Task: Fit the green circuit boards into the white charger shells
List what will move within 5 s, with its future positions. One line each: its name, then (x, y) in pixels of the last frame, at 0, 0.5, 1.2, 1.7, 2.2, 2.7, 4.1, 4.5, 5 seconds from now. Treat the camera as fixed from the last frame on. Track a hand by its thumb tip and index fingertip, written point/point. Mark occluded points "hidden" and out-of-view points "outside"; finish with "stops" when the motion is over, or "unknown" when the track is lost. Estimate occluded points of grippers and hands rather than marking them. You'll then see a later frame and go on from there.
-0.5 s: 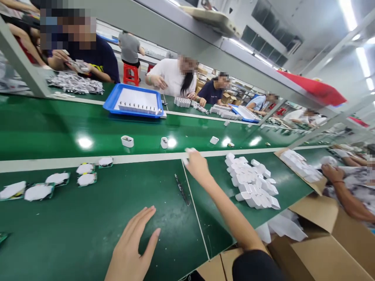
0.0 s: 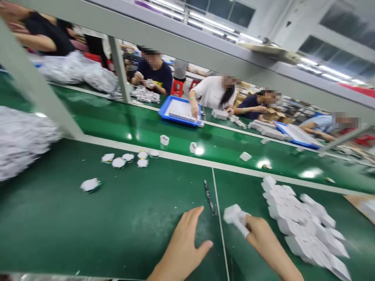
white charger shell: (233, 214) (130, 214) (161, 238) (185, 249) (189, 251) (199, 239) (194, 231) (193, 226) (197, 240)
green circuit board: (154, 154) (157, 170) (172, 250) (188, 266) (191, 263) (193, 244) (190, 235) (190, 227) hidden
left hand: (202, 237)/(205, 212) (143, 212)/(140, 201) (166, 251)/(164, 216) (186, 257)/(189, 225) (185, 255)/(194, 226) (192, 245)/(198, 222) (189, 234)/(196, 217) (186, 230)/(192, 213) (194, 242)/(198, 220)

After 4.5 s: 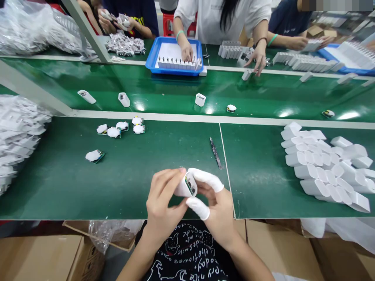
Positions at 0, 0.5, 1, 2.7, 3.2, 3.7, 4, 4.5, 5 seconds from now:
white charger shell: (187, 185) (203, 197) (240, 109) (132, 105) stops
white charger shell: hidden hidden hidden (182, 199) (178, 216) (178, 217) (189, 207) (191, 194) (191, 193)
green circuit board: (231, 108) (231, 108) (231, 108) (173, 197) (173, 227) (179, 225) (184, 210) (185, 191) (185, 192)
left hand: (185, 187)/(187, 172) (193, 198)/(192, 178) (177, 169)/(179, 157) (175, 202)/(165, 171) (179, 217)/(176, 186) (185, 218)/(183, 189) (188, 209)/(185, 184) (189, 195)/(180, 177) (186, 193)/(182, 179)
right hand: (188, 192)/(191, 176) (196, 185)/(185, 184) (235, 99)/(240, 97) (181, 210)/(171, 174) (178, 250)/(170, 220) (183, 246)/(180, 211) (181, 237)/(189, 178) (184, 203)/(191, 176) (188, 199)/(184, 181)

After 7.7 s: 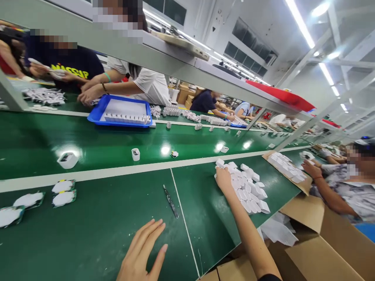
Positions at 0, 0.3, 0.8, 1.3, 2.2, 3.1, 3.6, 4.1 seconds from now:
white charger shell: hidden (174, 201) (107, 248) outside outside outside outside (134, 269)
green circuit board: (174, 154) (174, 154) (163, 157) (155, 157) outside outside outside hidden
left hand: (161, 244)/(167, 226) (159, 240)/(155, 213) (107, 255)/(113, 222) (116, 277)/outside outside outside outside/(113, 277) outside/(144, 272)
right hand: (210, 172)/(213, 168) (178, 202)/(174, 201) (157, 157)/(158, 153) (145, 154)/(146, 152) outside outside outside/(119, 262) (132, 279)/(132, 277)

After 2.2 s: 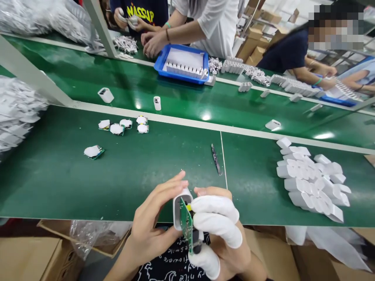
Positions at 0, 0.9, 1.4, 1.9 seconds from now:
white charger shell: (180, 209) (174, 211) (187, 197) (191, 189)
green circuit board: (188, 225) (181, 215) (187, 198) hidden
left hand: (185, 220)/(182, 190) (185, 215)/(184, 190) (187, 201)/(187, 185) (190, 197)/(197, 195)
right hand: (195, 252)/(191, 220) (181, 239)/(182, 203) (189, 204)/(186, 179) (190, 194)/(188, 193)

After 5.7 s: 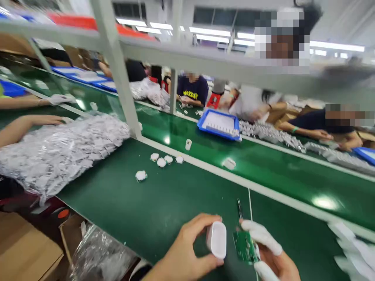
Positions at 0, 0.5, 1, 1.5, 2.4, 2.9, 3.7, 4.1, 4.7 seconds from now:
white charger shell: (217, 239) (220, 262) (235, 261) (226, 260) (220, 264) (217, 245) (213, 221) (220, 232) (220, 238)
green circuit board: hidden (315, 273) (266, 240) (278, 244) (261, 260) (240, 240) (218, 219) (233, 232) (236, 239)
left hand: (220, 258)/(219, 219) outside/(234, 252) outside/(239, 241) (231, 277)/(231, 237) (221, 275)/(231, 243) unknown

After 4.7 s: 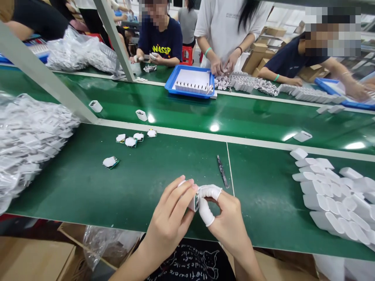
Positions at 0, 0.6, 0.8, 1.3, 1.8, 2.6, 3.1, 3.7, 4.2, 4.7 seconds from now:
white charger shell: (194, 197) (191, 203) (193, 205) (176, 206) (172, 210) (184, 198) (207, 202) (205, 124) (196, 121) (196, 121)
green circuit board: (197, 200) (191, 209) (192, 211) (184, 216) hidden hidden hidden hidden hidden hidden
left hand: (187, 200)/(198, 187) (189, 207)/(195, 195) (188, 208)/(194, 197) (182, 202)/(182, 223) (181, 199)/(188, 214) (186, 197)/(190, 185) (194, 198)/(195, 182) (183, 193)/(190, 182) unknown
right hand: (204, 197)/(194, 200) (198, 202)/(192, 211) (193, 204)/(191, 211) (187, 216)/(189, 207) (186, 215)/(191, 209) (189, 198)/(186, 184) (194, 190)/(191, 197) (196, 119)/(199, 115) (306, 172)/(311, 182) (172, 194)/(168, 198)

